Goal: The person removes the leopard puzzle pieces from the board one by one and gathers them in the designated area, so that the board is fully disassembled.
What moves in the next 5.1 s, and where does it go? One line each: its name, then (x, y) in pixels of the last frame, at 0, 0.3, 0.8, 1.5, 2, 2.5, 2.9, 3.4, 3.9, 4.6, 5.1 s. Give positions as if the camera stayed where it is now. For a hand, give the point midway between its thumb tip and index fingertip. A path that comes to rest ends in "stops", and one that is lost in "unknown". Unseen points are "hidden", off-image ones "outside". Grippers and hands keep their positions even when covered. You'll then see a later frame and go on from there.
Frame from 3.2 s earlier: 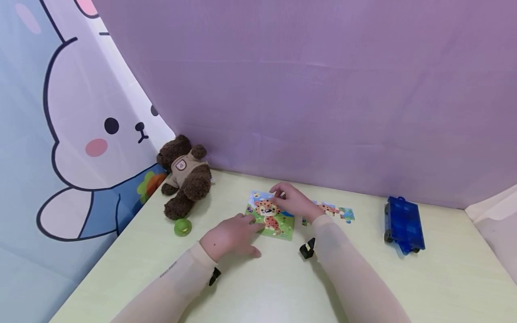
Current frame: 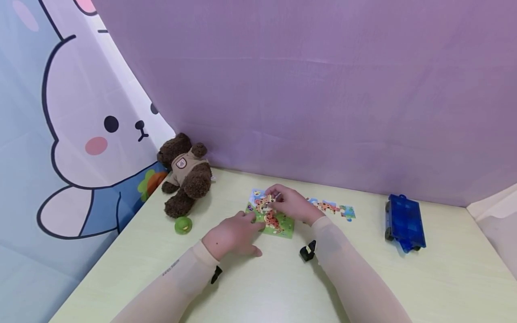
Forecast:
leopard face puzzle piece: (268, 204) (278, 198) (300, 196) (324, 211) (328, 221) stops
left hand: (262, 240) (262, 240) (262, 240) (263, 240) (263, 240) (263, 240) (263, 240) (264, 235) (279, 242) stops
right hand: (265, 200) (275, 195) (298, 191) (325, 206) (327, 215) (325, 216) (326, 212) (313, 200) (283, 201) (275, 209) (274, 211)

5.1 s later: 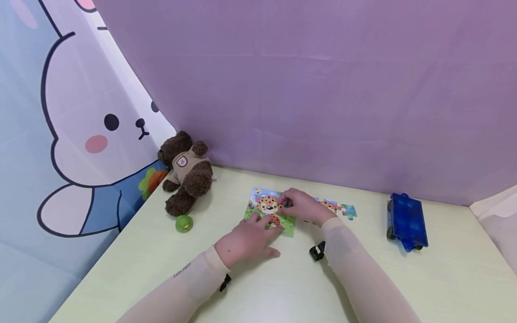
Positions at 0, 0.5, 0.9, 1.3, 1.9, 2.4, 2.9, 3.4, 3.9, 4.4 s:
green and blue puzzle edge piece: (288, 211) (288, 211) (288, 211) (287, 208) (306, 199) (339, 211) (352, 226) stops
left hand: (280, 241) (280, 241) (280, 241) (280, 241) (280, 242) (279, 242) (279, 242) (279, 242) (280, 242) (274, 232)
right hand: (275, 210) (276, 209) (277, 209) (281, 200) (304, 193) (334, 204) (344, 218) (343, 220) (344, 215) (321, 203)

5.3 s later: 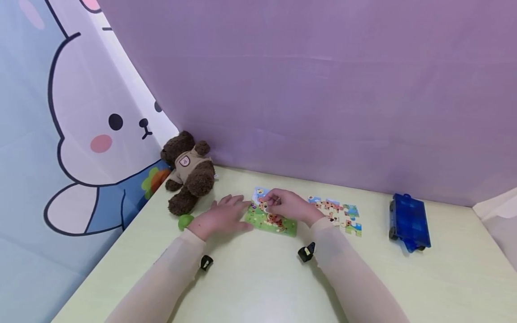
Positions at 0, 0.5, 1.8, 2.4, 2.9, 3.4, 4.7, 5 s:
green grass puzzle corner piece: (255, 219) (255, 219) (255, 218) (255, 217) (255, 216) (255, 216) (298, 218) (308, 226)
right hand: (264, 206) (258, 209) (256, 217) (255, 216) (255, 212) (253, 211) (298, 210) (307, 219)

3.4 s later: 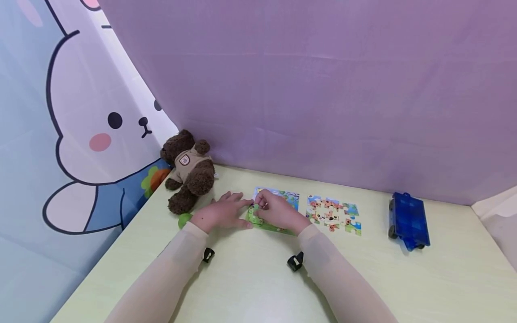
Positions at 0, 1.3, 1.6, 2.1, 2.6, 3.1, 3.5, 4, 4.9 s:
green grass puzzle corner piece: (254, 214) (299, 217) (308, 225) (313, 232) (313, 233) (310, 236) stops
right hand: (253, 209) (298, 209) (307, 218) (311, 228) (311, 226) (311, 218) (299, 213) (283, 211) (266, 217)

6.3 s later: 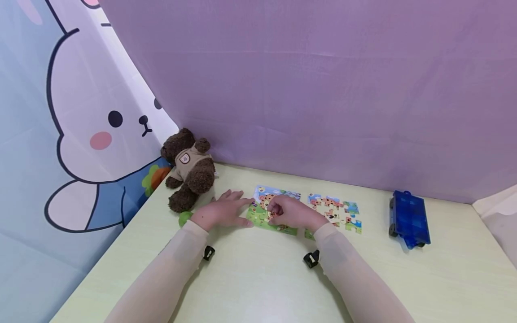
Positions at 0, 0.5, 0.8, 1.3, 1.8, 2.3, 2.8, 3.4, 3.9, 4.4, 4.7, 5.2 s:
leopard body puzzle piece: (275, 223) (275, 221) (274, 221) (273, 220) (270, 219) (285, 218) (322, 226) (334, 236) stops
right hand: (266, 219) (267, 219) (267, 219) (266, 218) (265, 216) (281, 212) (316, 220) (329, 234) (328, 234) (327, 229) (321, 223) (302, 216)

